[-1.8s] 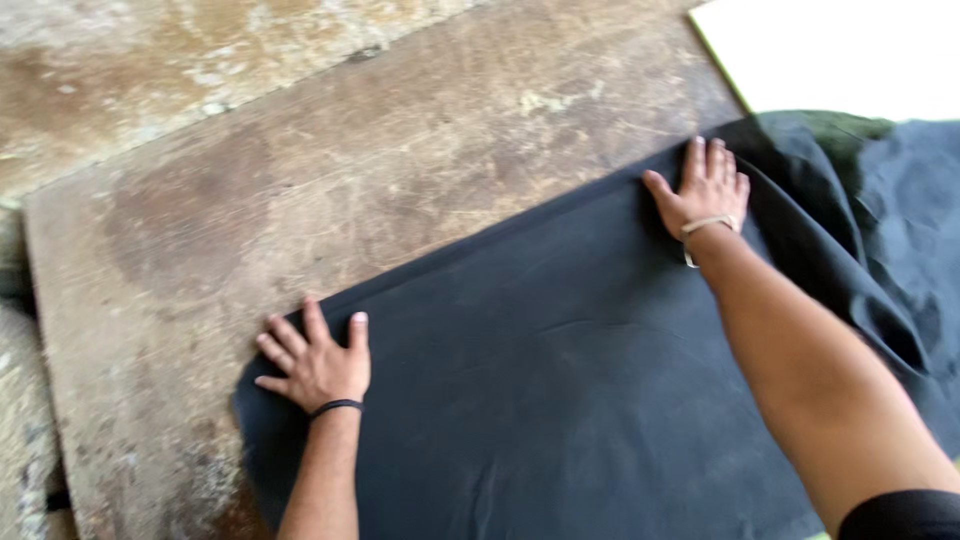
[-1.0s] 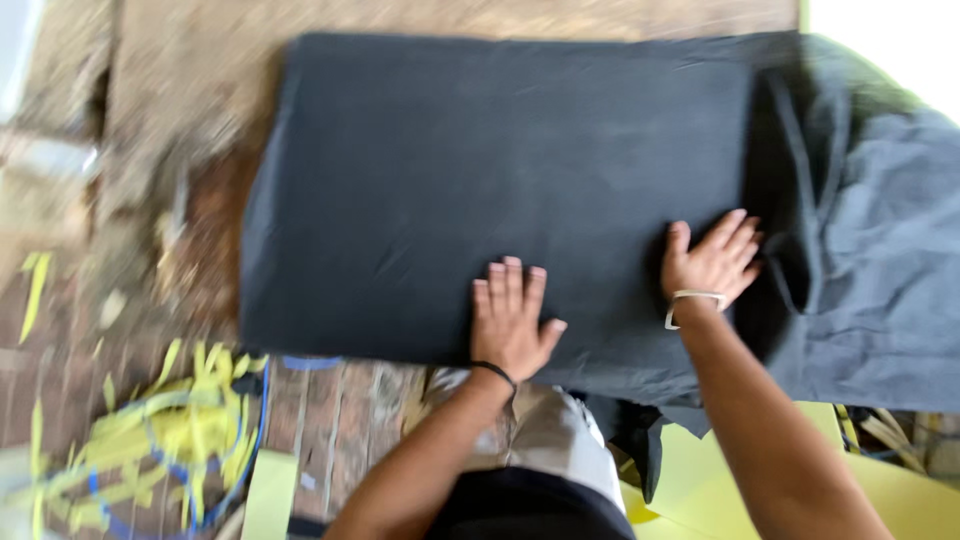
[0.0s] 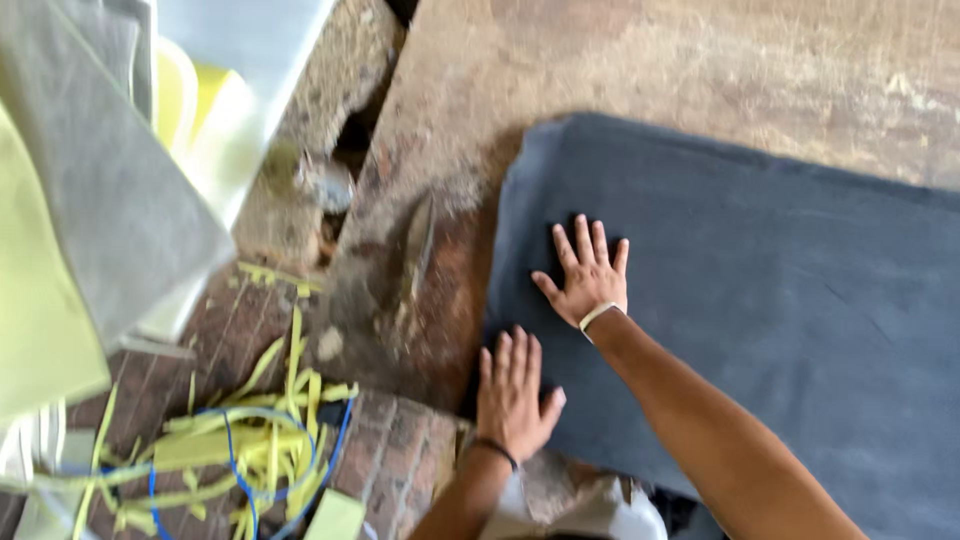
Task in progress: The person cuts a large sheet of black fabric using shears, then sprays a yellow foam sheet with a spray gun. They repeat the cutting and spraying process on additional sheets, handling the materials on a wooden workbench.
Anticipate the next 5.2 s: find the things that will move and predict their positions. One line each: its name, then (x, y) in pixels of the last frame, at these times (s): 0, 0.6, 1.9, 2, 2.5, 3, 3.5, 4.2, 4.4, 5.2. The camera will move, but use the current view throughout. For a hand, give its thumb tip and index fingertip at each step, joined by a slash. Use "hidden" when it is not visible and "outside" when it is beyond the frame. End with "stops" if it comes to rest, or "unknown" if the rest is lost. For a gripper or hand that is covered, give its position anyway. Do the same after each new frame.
large metal shears: (411, 273) (411, 273) (501, 491) (506, 486) (473, 486) (461, 478) (494, 453) (547, 280) (550, 218) outside
ragged black fabric strip: hidden hidden hidden hidden hidden hidden hidden (504, 310) (491, 309) (605, 367)
left hand: (559, 395)/(529, 340) (554, 399)/(548, 352) (493, 425)/(492, 415) (498, 394)/(490, 377) (505, 383)/(494, 387) (502, 390)/(487, 394) (502, 386)/(495, 391) (452, 411)/(443, 411) (437, 428)/(428, 426) (574, 458)/(563, 440)
right hand: (541, 275)/(567, 226) (531, 251)/(548, 208) (484, 526)/(480, 538) (476, 536)/outside (445, 526)/(439, 537) (426, 518)/(424, 526) (464, 473)/(461, 496) (529, 291)/(529, 323) (533, 235)/(534, 269) outside

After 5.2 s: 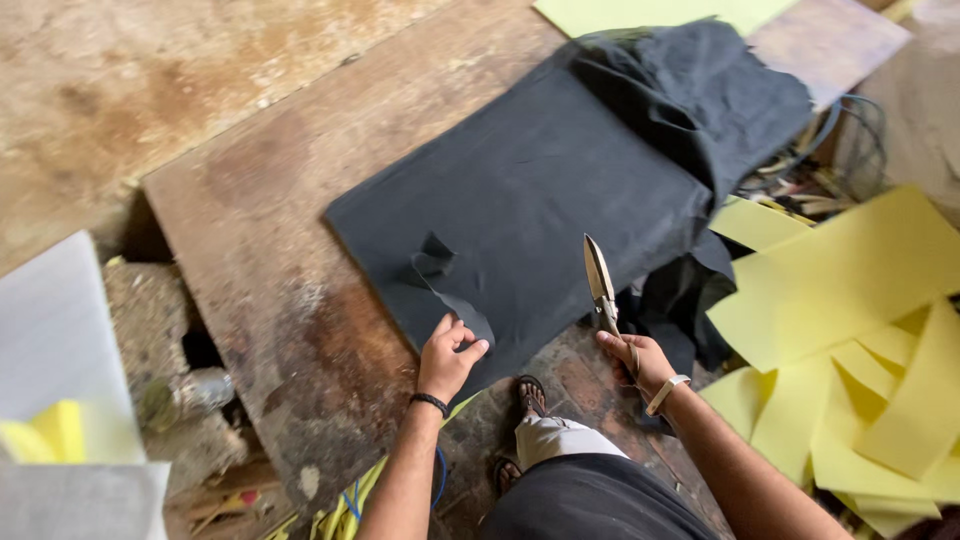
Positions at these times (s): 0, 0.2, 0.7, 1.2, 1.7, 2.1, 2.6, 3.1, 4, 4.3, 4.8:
large metal shears: (606, 306) (670, 318) (800, 312) (782, 227) (762, 223) (773, 220) (759, 189) (716, 162) (628, 101) (608, 79) (685, 88)
ragged black fabric strip: (442, 285) (514, 261) outside hidden hidden hidden hidden hidden hidden hidden hidden
large crumpled black fabric piece: (698, 98) (698, 98) (698, 98) (698, 98) (698, 98) (698, 98) (698, 98) (737, 92) (739, 62) (729, 57) (739, 76)
left hand: (486, 343)/(474, 343) (576, 319)/(564, 314) outside (717, 194)/(711, 177) (706, 199)/(707, 173) (702, 198)/(700, 172) (695, 187)/(691, 165) (692, 118)/(685, 115) (705, 97)/(699, 110) (714, 83)/(713, 96) (667, 131)/(654, 120)
right hand: (599, 334)/(612, 354) (661, 342)/(670, 366) (784, 317)/(796, 341) (800, 239)/(815, 267) (781, 235)/(795, 264) (788, 237)/(803, 256) (770, 206)/(785, 219) (724, 174)/(740, 188) (629, 117)/(647, 126) (613, 96)/(631, 107) (693, 105)/(707, 115)

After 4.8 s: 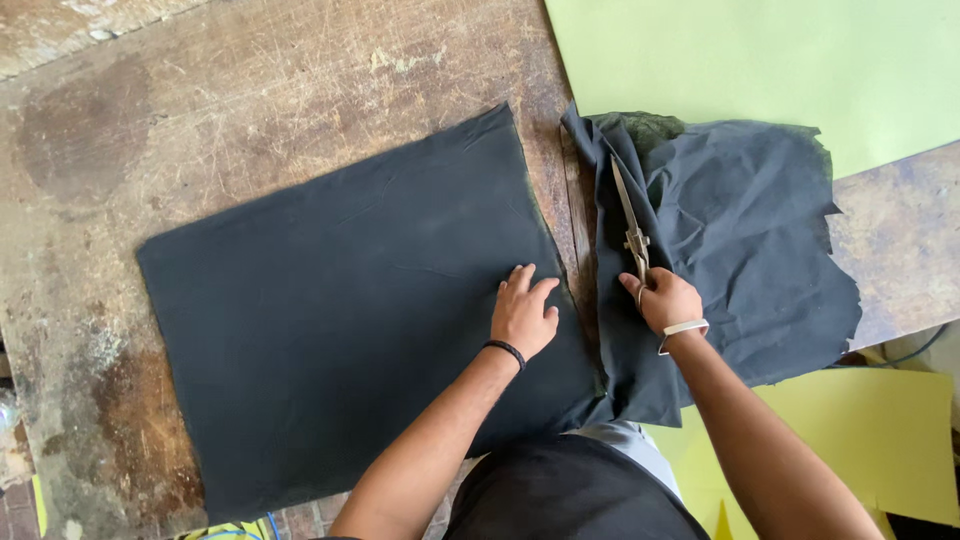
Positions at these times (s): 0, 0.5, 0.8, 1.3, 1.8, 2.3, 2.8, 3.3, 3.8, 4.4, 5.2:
large metal shears: (634, 239) (638, 377) (756, 393) (614, 438) (602, 398) (604, 393) (595, 378) (579, 349) (563, 328) (667, 378) (663, 384)
large crumpled black fabric piece: (720, 255) (733, 305) (788, 326) (786, 362) (786, 362) (786, 362) (786, 362) (786, 362) (786, 362) (786, 362) (773, 380)
left hand: (552, 307)/(552, 278) (554, 329)/(559, 300) (554, 320)/(569, 295) (563, 311)/(564, 314) (565, 296)/(566, 300) (567, 294)/(566, 300) (564, 296)/(564, 302) (569, 289)/(567, 288) (594, 292)/(592, 294) (482, 337)/(460, 312) (620, 439)/(602, 411)
right hand: (621, 277)/(640, 289) (636, 420)/(661, 418) (711, 427)/(730, 449) (594, 472)/(625, 477) (587, 434)/(609, 440) (590, 433)/(615, 443) (577, 411)/(605, 423) (562, 382)/(589, 399) (550, 326)/(570, 332) (665, 418)/(694, 426) (701, 403)/(723, 389)

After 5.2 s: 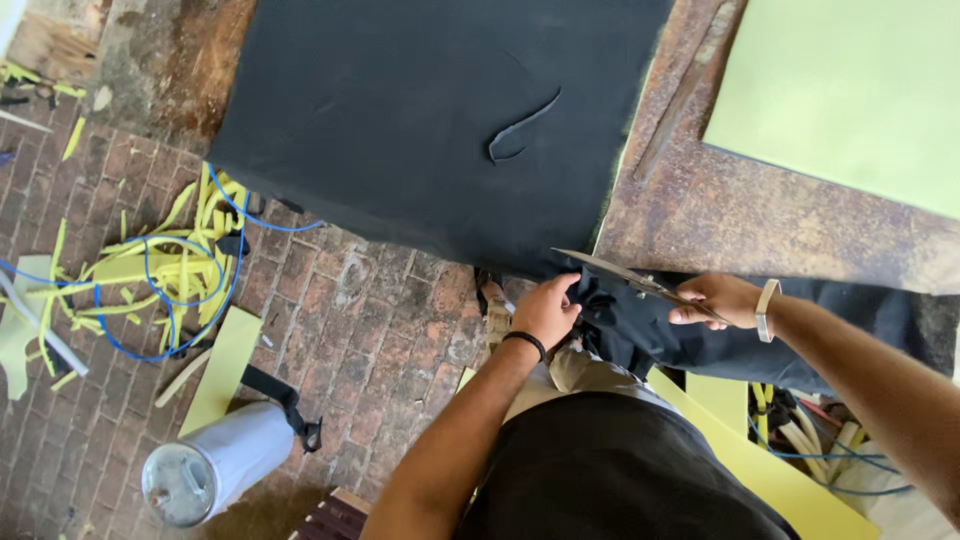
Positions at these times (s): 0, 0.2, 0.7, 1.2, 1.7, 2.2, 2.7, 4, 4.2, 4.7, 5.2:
large metal shears: (645, 285) (649, 277) (605, 260) (585, 248) (477, 218) (401, 208) (307, 180) (543, 163) (576, 136) (603, 141) (546, 185)
black fabric sheet with foam backing: (442, 98) (442, 98) (442, 98) (442, 98) (442, 98) (442, 98) (442, 98) (495, 55) (489, 16) (287, 19) (374, 23)
large crumpled black fabric piece: (750, 333) (742, 333) (738, 329) (717, 321) (631, 308) (503, 302) (448, 272) (482, 278) stops
left hand: (577, 304)/(576, 273) (575, 311)/(582, 277) (575, 323)/(594, 279) (499, 272)/(482, 237) (480, 293)/(474, 261) (387, 249)/(353, 209) (382, 253)/(362, 207) (409, 129)/(388, 128) (351, 65)/(344, 47) outside (385, 17)/outside
right hand: (669, 315)/(698, 317) (673, 312)/(696, 314) (624, 285)/(644, 288) (610, 277)/(628, 279) (495, 242)/(518, 246) (421, 231)/(450, 229) (320, 201)/(347, 197) (538, 199)/(550, 226) (565, 186)/(574, 218) (582, 204)/(586, 227) (527, 237)/(539, 255)

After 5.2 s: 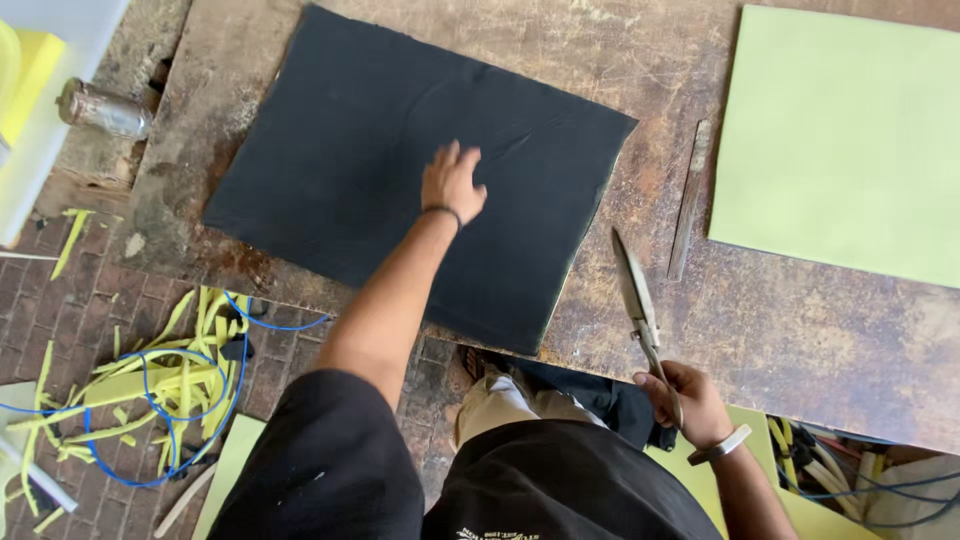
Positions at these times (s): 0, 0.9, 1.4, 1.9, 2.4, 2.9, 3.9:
large metal shears: (645, 328) (636, 399) (590, 416) (637, 427) (587, 417) (474, 370) (193, 348)
black fabric sheet with foam backing: (420, 172) (440, 210) stops
long narrow black fabric strip: hidden hidden hidden hidden (457, 378) (412, 359) (288, 452)
left hand: (474, 189)/(466, 151) (534, 402)/(534, 410) (564, 431)/(560, 423) (529, 404)/(531, 413) (535, 406)/(535, 419) (537, 457)/(531, 473) outside
right hand: (638, 378)/(647, 392) (680, 429)/(669, 414) (618, 446)/(636, 446) (661, 447)/(677, 449) (606, 441)/(632, 442) (486, 386)/(514, 383) (205, 367)/(233, 357)

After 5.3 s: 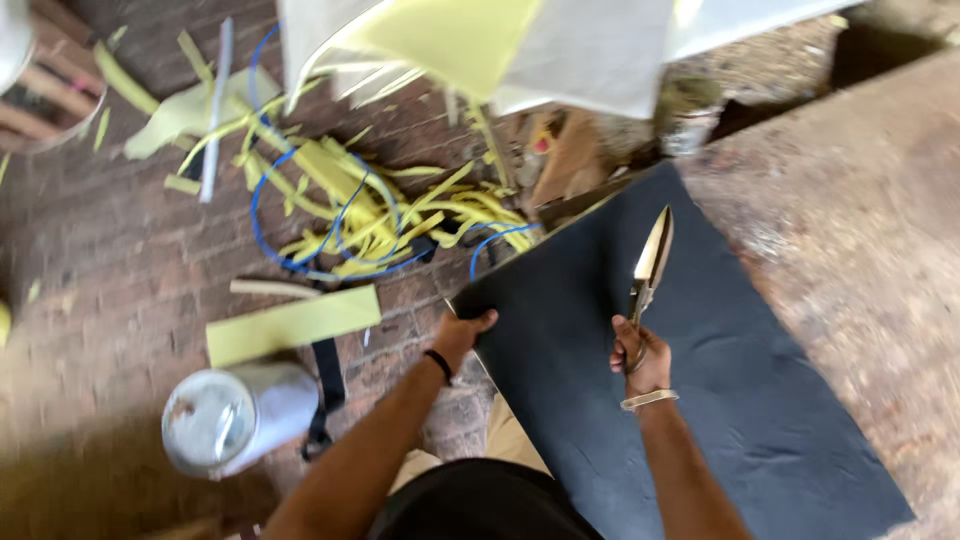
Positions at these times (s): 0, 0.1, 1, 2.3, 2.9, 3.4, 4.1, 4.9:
large metal shears: (642, 291) (605, 296) (297, 466) outside outside outside outside (363, 407)
black fabric sheet with foam backing: (682, 390) (664, 384) outside outside outside outside outside outside
left hand: (496, 315)/(493, 306) (464, 323)/(459, 314) outside outside outside outside outside (212, 426)/(222, 411)
right hand: (615, 317)/(615, 334) (585, 325)/(588, 342) (324, 500)/(351, 491) outside outside outside outside (351, 441)/(371, 445)

